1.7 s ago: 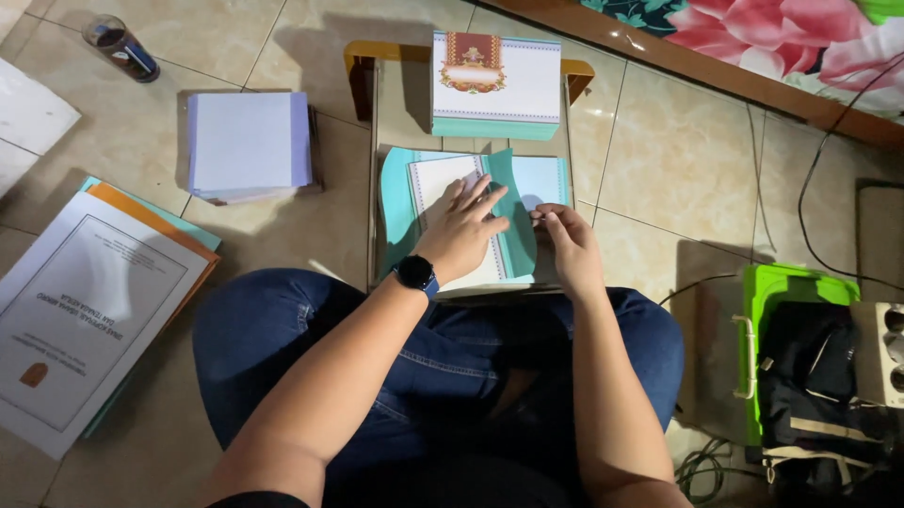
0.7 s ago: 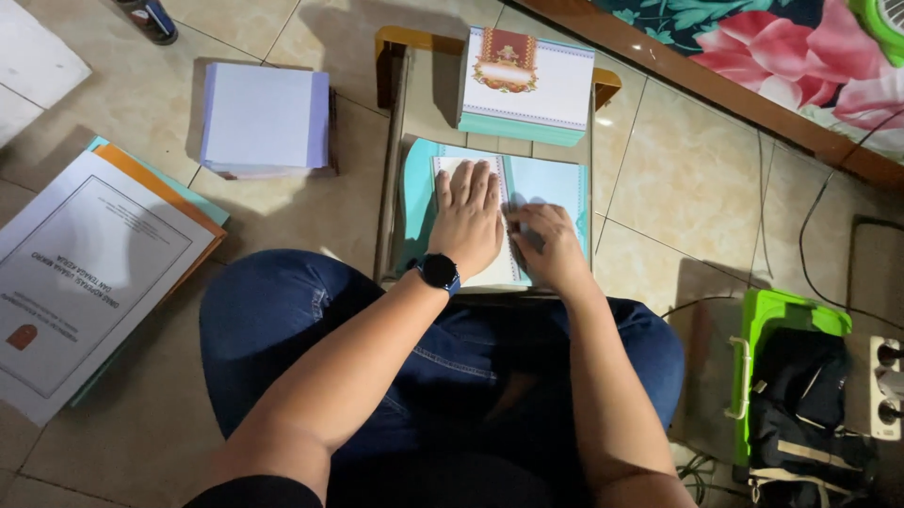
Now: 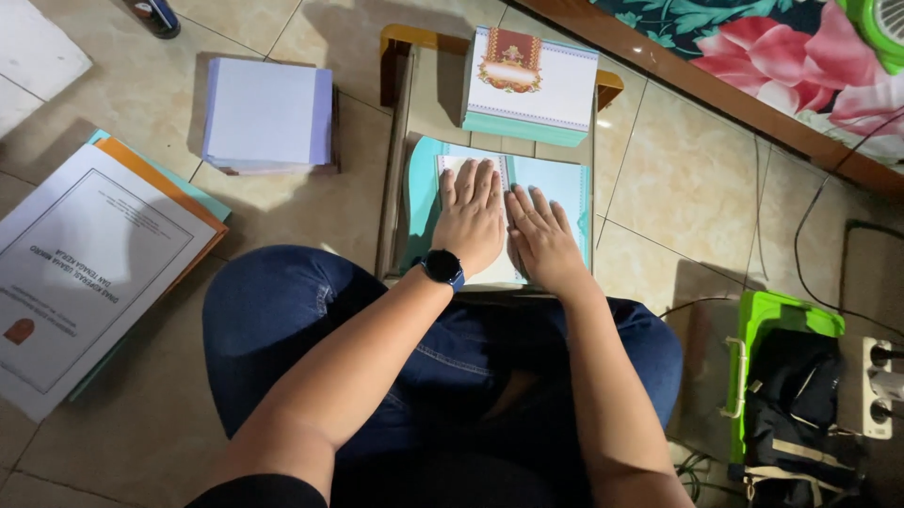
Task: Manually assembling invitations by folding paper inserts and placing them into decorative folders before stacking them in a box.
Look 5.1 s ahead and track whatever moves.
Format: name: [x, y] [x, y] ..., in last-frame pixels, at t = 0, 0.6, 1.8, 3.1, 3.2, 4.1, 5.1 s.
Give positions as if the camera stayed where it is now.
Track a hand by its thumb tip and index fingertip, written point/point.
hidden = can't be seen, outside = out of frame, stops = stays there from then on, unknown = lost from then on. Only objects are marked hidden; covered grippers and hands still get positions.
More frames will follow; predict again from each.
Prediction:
teal and white invitation card: [473, 222] [480, 218] [565, 91] [538, 81] stops
teal and white invitation card: [551, 190] [551, 190] [551, 190] [551, 190] [551, 190] [551, 190] [591, 221]
left hand: [497, 211]/[495, 173] [494, 207]/[495, 170] [505, 113]/[487, 74] [490, 123]/[486, 106] [491, 124]/[484, 106] [499, 141]/[506, 131] [516, 244]/[515, 234]
right hand: [512, 235]/[508, 193] [520, 256]/[519, 213] [613, 150]/[634, 112] [570, 140]/[595, 100] [573, 139]/[594, 100] [612, 154]/[621, 133] [586, 242]/[597, 217]

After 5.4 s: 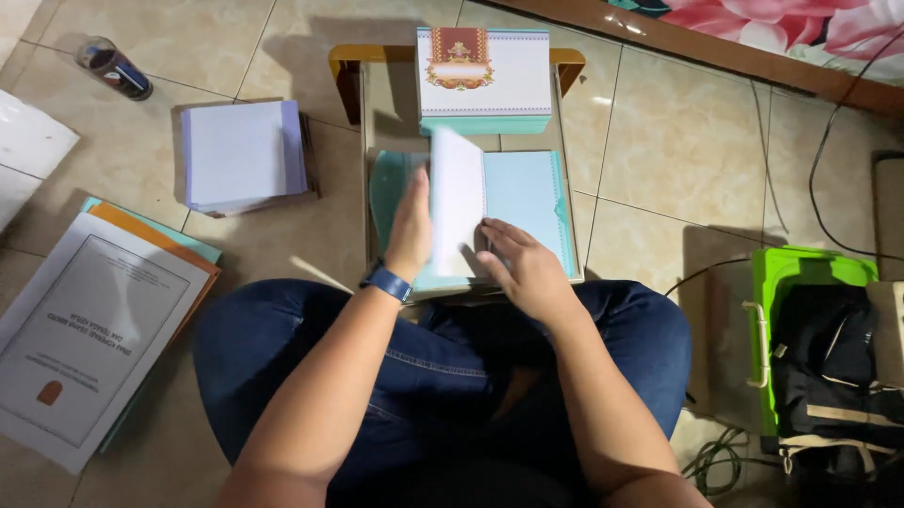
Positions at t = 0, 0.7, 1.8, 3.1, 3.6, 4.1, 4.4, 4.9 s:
teal and white invitation card: [455, 209] [449, 222] [445, 216] [442, 222] [454, 223] [451, 223] [451, 224] [461, 221]
left hand: [427, 174]/[435, 159] [450, 207]/[456, 176] [466, 222]/[472, 215] [469, 207]/[463, 163] [463, 214]/[460, 178] [461, 216]/[458, 177] [471, 214]/[472, 201] [471, 226]/[491, 216]
right hand: [480, 257]/[482, 230] [473, 197]/[469, 159] [550, 208]/[532, 208] [471, 259]/[475, 236] [482, 201]/[466, 165] [503, 288]/[485, 232] [498, 265]/[497, 228] [506, 227]/[516, 199]

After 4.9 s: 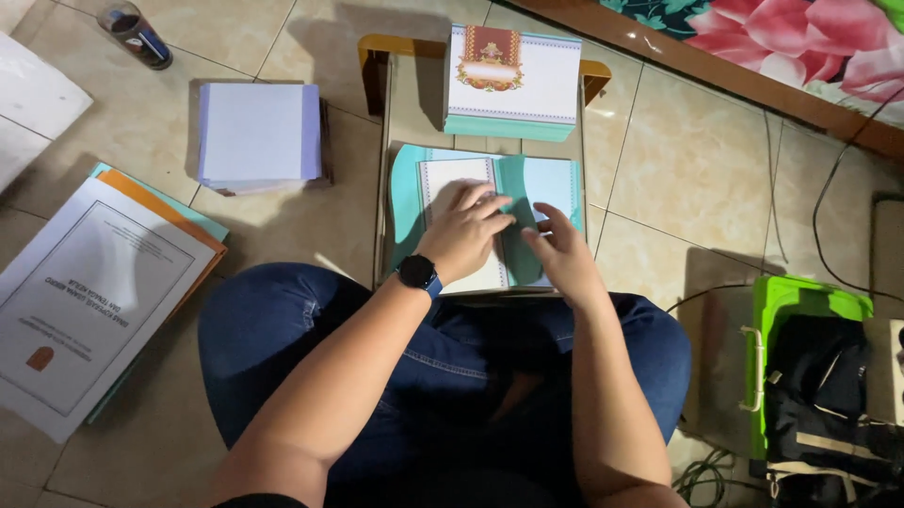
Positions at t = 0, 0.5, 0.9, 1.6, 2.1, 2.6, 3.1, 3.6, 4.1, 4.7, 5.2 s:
teal and white invitation card: [476, 224] [463, 220] [462, 227] [463, 227] [468, 226] [461, 223] [529, 213] [542, 83] [517, 85] [519, 79] [519, 72]
left hand: [488, 230]/[507, 222] [485, 209]/[492, 217] [483, 215]/[481, 182] [476, 212]/[475, 175] [477, 211]/[476, 174] [493, 293]/[481, 217] [481, 235]/[511, 222] [489, 98]/[461, 47] [486, 123]/[471, 92] [490, 118]/[470, 89] [516, 237]/[520, 200]
right hand: [523, 234]/[533, 207] [513, 236]/[501, 232] [495, 247]/[492, 215] [497, 267]/[494, 224] [489, 193]/[482, 155] [509, 257]/[510, 212] [566, 235]/[576, 199] [589, 120]/[610, 87] [565, 106]/[590, 71] [562, 125]/[596, 87] [568, 241]/[598, 217]

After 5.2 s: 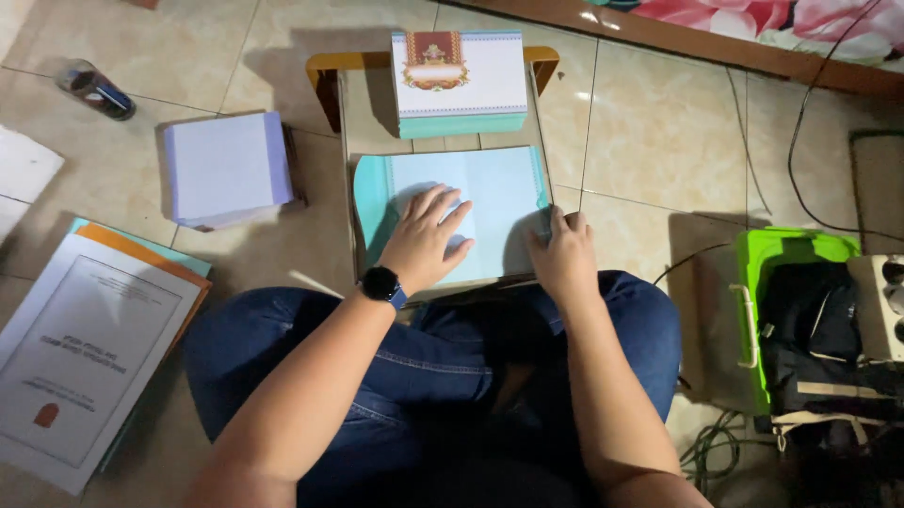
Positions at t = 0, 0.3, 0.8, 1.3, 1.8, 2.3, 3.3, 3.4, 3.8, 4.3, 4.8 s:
teal and white invitation card: [459, 219] [459, 219] [436, 213] [419, 231] [415, 231] [419, 228] [434, 205] [439, 203] [438, 225] [428, 228] [431, 230]
left hand: [470, 241]/[470, 204] [471, 247]/[469, 215] [428, 212]/[434, 202] [439, 216]/[442, 184] [435, 212]/[440, 182] [437, 228]/[463, 221] [391, 172]/[384, 171] [389, 177]/[387, 168] [445, 214]/[448, 199] [455, 221]/[448, 190] [446, 225]/[445, 191]
right hand: [527, 238]/[554, 210] [521, 238]/[551, 207] [466, 261]/[460, 242] [460, 258]/[452, 231] [461, 200]/[449, 164] [464, 272]/[501, 201] [526, 207]/[500, 196] [484, 235]/[497, 196] [486, 242]/[494, 204] [469, 240]/[457, 213] [467, 239]/[457, 199]

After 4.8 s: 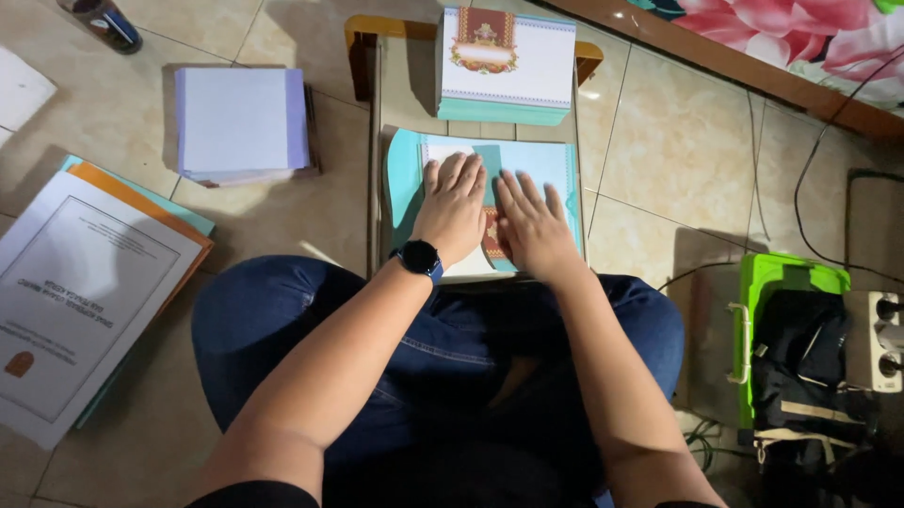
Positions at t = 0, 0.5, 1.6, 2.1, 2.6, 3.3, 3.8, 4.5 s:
teal and white invitation card: [466, 209] [471, 212] [456, 209] [455, 210] [464, 210] [553, 172] [537, 39] [515, 52]
left hand: [482, 205]/[483, 170] [492, 212]/[502, 197] [475, 196]/[474, 160] [470, 194]/[469, 161] [461, 287]/[466, 227] [486, 180]/[489, 191] [473, 81]/[472, 47] [483, 105]/[454, 73]
right hand: [502, 222]/[497, 179] [578, 197]/[545, 184] [498, 218]/[490, 181] [486, 222]/[490, 181] [547, 241]/[524, 213] [569, 220]/[581, 197] [591, 93]/[594, 66] [554, 118]/[561, 79]

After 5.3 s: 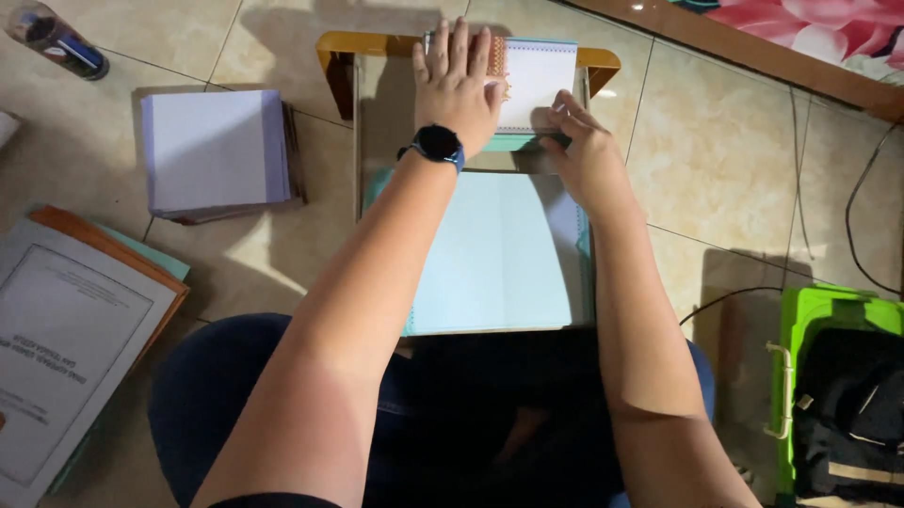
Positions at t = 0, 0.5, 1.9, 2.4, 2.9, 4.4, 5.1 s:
teal and white invitation card: [487, 253] [487, 253] [487, 253] [487, 253] [493, 248] [443, 250] [445, 244]
left hand: [499, 84]/[482, 30] [489, 80]/[474, 27] [495, 274]/[501, 233] [494, 273]/[501, 232] [491, 274]/[492, 242] [466, 241]/[473, 201] [466, 241]/[476, 204]
right hand: [549, 148]/[552, 113] [502, 82]/[520, 27] [549, 262]/[584, 231] [560, 270]/[592, 241] [579, 264]/[595, 230] [497, 256]/[485, 210] [493, 311]/[498, 239]

